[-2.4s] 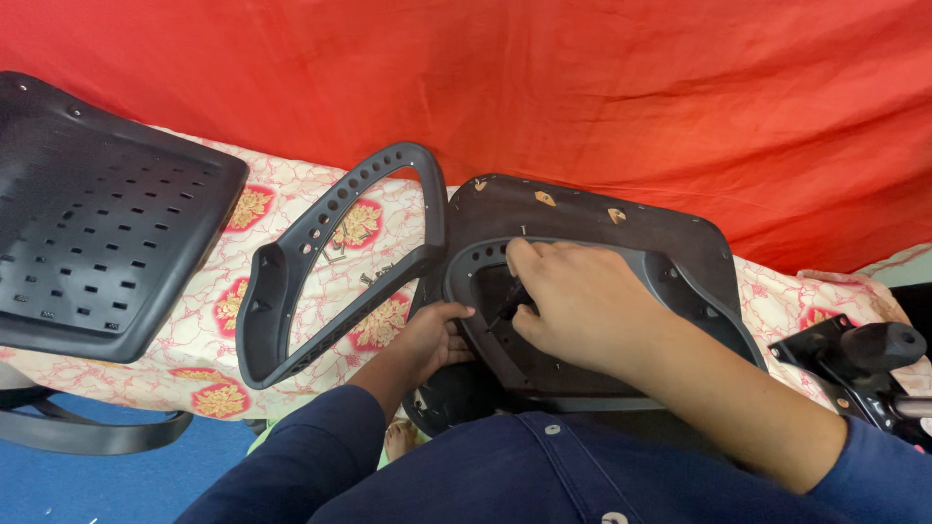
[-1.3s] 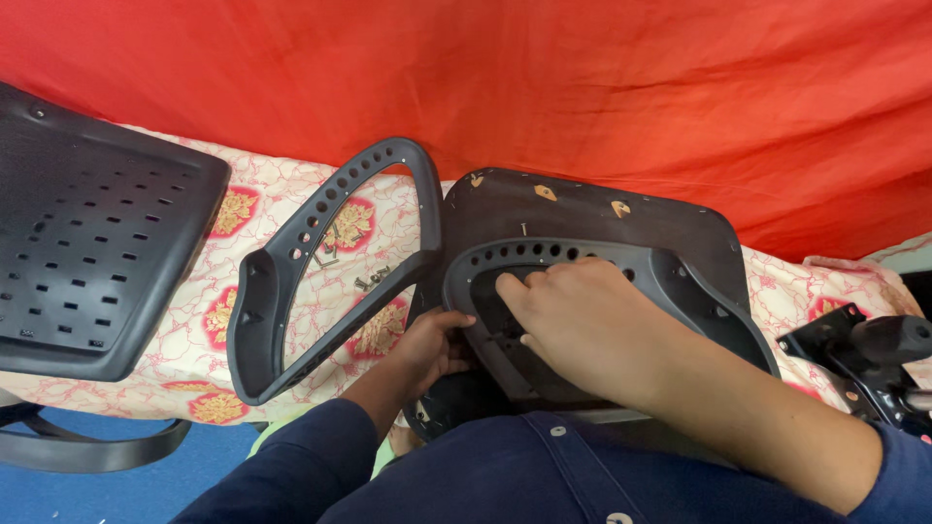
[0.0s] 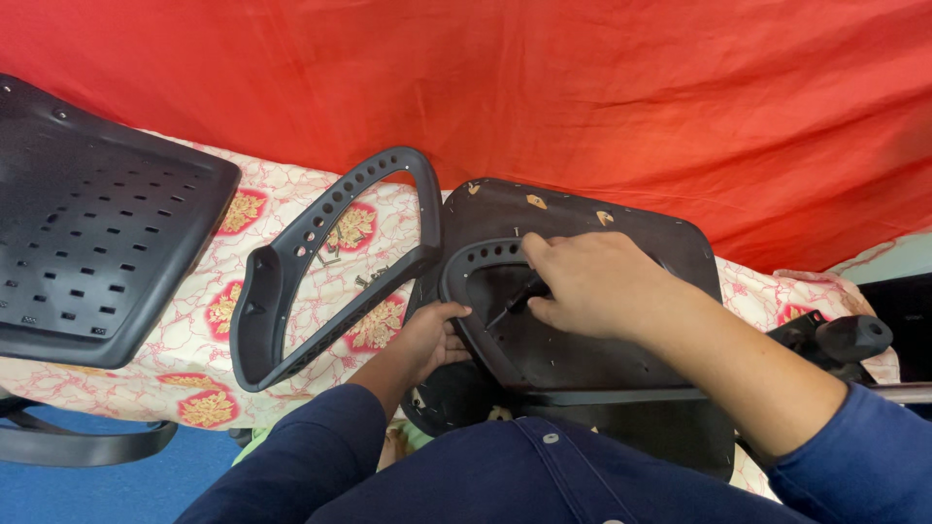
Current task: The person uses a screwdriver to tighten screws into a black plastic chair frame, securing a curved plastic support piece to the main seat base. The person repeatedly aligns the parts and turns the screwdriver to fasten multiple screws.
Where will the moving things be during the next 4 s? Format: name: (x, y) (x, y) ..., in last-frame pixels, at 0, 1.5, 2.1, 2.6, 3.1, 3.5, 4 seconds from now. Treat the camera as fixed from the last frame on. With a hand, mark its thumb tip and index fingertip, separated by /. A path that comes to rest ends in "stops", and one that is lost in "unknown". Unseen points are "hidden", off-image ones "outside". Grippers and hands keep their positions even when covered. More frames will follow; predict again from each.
black-handled screwdriver: (521, 297) (502, 318) (520, 304) (509, 318) (515, 305) stops
black plastic loop armrest with holes: (597, 265) (610, 259) stops
right hand: (535, 305)/(542, 262) (491, 313)/(532, 305) (535, 309)/(533, 273) (510, 325)/(535, 303) (532, 309)/(526, 282) (519, 321)/(533, 299) (537, 304)/(532, 275)

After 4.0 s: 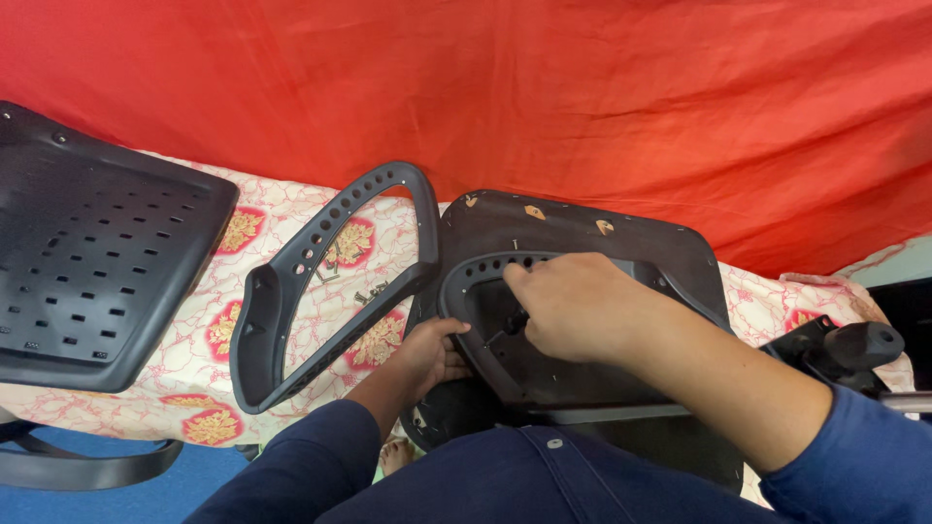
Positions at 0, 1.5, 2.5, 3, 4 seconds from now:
right hand: (536, 320)/(531, 292) (516, 327)/(514, 307) (510, 339)/(510, 312) (499, 331)/(515, 304) (510, 337)/(529, 325)

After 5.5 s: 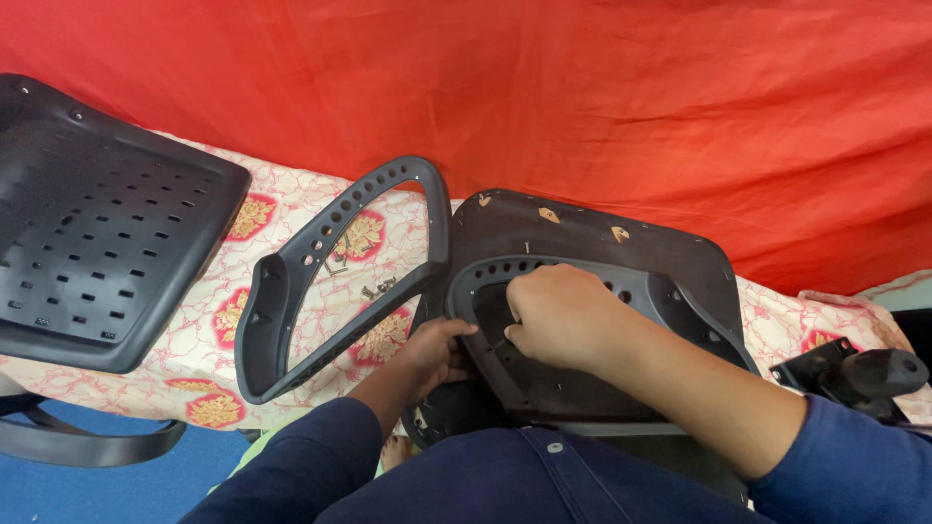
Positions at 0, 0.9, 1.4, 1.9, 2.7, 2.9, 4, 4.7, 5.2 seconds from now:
black-handled screwdriver: (510, 336) (514, 336) (508, 339) (519, 325) (502, 338) (512, 330) (523, 316) (524, 328) (527, 329)
right hand: (517, 335)/(538, 329) (528, 335)/(528, 329) (515, 339)/(527, 327) (539, 325)/(531, 299) (518, 333)/(523, 321) (523, 330)/(539, 313) (497, 288)/(474, 287) (534, 271)/(532, 261) (527, 303)/(547, 291)

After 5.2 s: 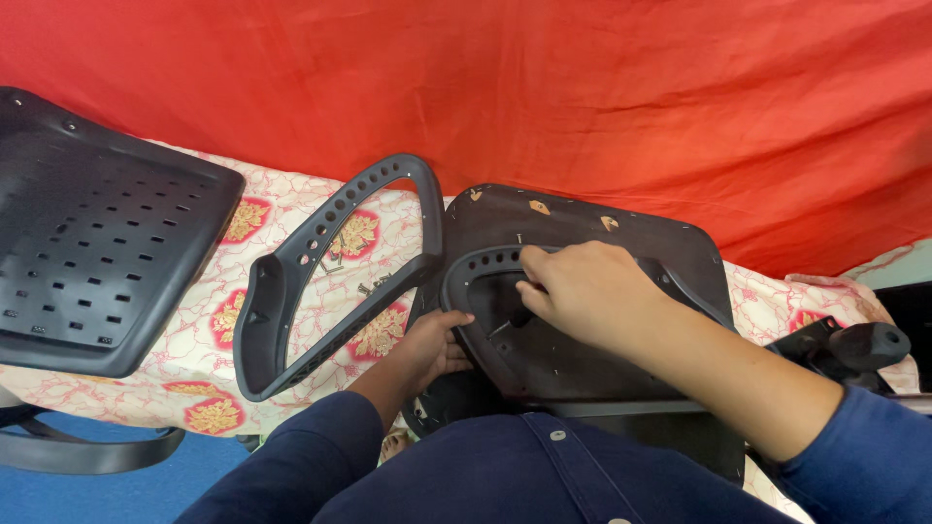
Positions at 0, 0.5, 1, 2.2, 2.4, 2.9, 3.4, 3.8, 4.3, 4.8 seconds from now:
black-handled screwdriver: (521, 316) (515, 319) (523, 313) hidden hidden (507, 320) (495, 309) (507, 308) (500, 317) (503, 323)
right hand: (521, 290)/(540, 277) (525, 333)/(533, 292) (522, 329)/(554, 311) (499, 325)/(517, 310) (495, 314)/(516, 306) (521, 321)/(525, 300) (496, 315)/(516, 291) (510, 304)/(538, 284) (506, 318)/(512, 289) (501, 308)/(532, 309)

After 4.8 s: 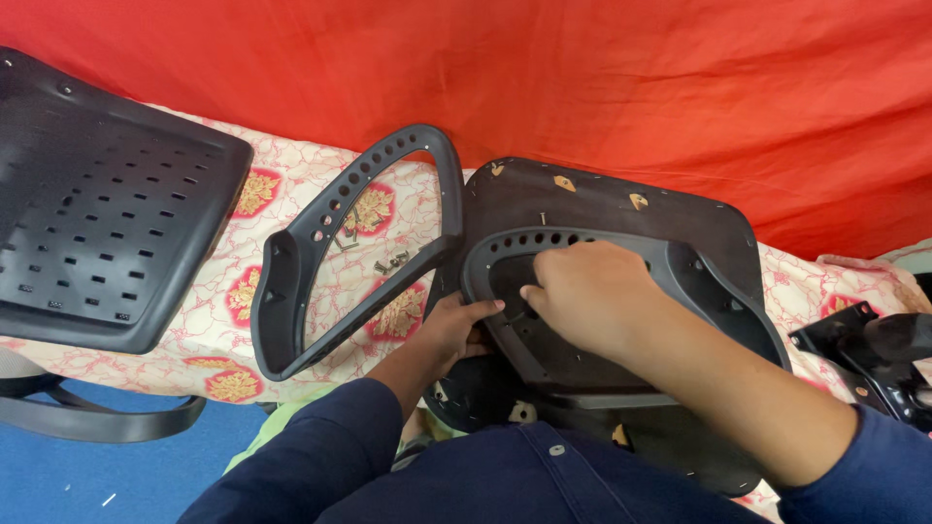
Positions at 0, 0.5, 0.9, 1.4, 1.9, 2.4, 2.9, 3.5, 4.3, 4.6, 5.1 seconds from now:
black-handled screwdriver: (530, 310) (541, 305) (537, 313) (553, 309) (539, 316) (543, 312) (584, 328) (618, 359) (592, 330) (634, 343) (640, 368)
left hand: (498, 303)/(496, 297) (500, 305)/(501, 300) (501, 308)/(500, 302) (501, 307)/(499, 300) (503, 309)/(502, 303) (504, 306)/(505, 305) (506, 307)/(506, 300) (502, 304)/(504, 298) (497, 308)/(505, 326) (472, 300)/(506, 326) (461, 295)/(505, 325)
right hand: (528, 295)/(560, 297) (565, 311)/(563, 275) (545, 316)/(561, 306) (550, 281)/(580, 280) (551, 323)/(566, 313) (551, 316)/(575, 309) (597, 333)/(610, 333) (627, 391)/(649, 387) (576, 387)/(605, 364) (646, 362)/(661, 368) (654, 386)/(667, 378)

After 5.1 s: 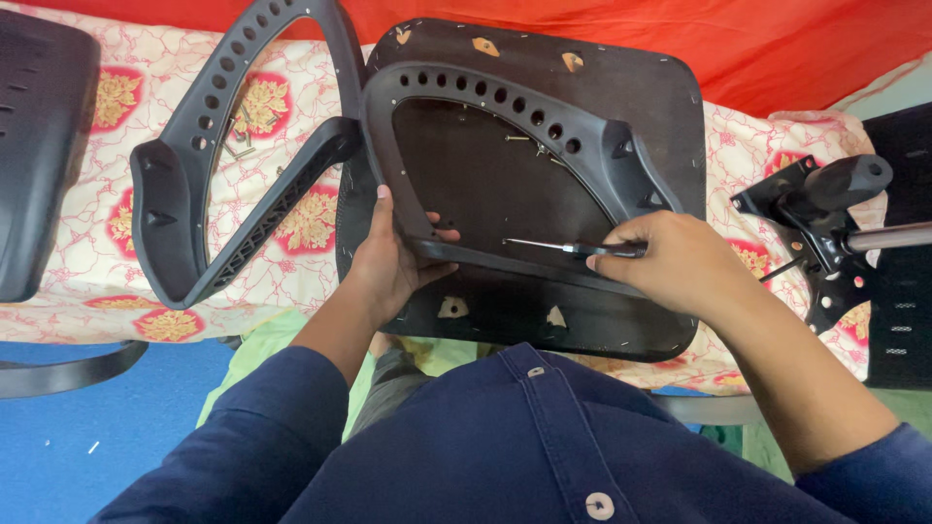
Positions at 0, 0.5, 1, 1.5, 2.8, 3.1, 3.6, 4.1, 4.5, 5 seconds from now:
black-handled screwdriver: (581, 249) (537, 226) (502, 233) (490, 220) (504, 246) (502, 245) (506, 247) stops
left hand: (378, 189)/(436, 219) (423, 213)/(431, 224) (407, 214)/(426, 218) (403, 217)/(428, 222) (413, 227)/(430, 220) (410, 224)/(430, 220) (421, 232)/(429, 222) stops
right hand: (594, 267)/(610, 256) (557, 244)/(565, 234) (521, 244)/(532, 244) (513, 226)/(518, 250) (520, 252)/(533, 262) (519, 251)/(534, 268) (521, 251)/(539, 271) (522, 253)/(550, 278) (524, 252)/(556, 278) (527, 250)/(542, 272)

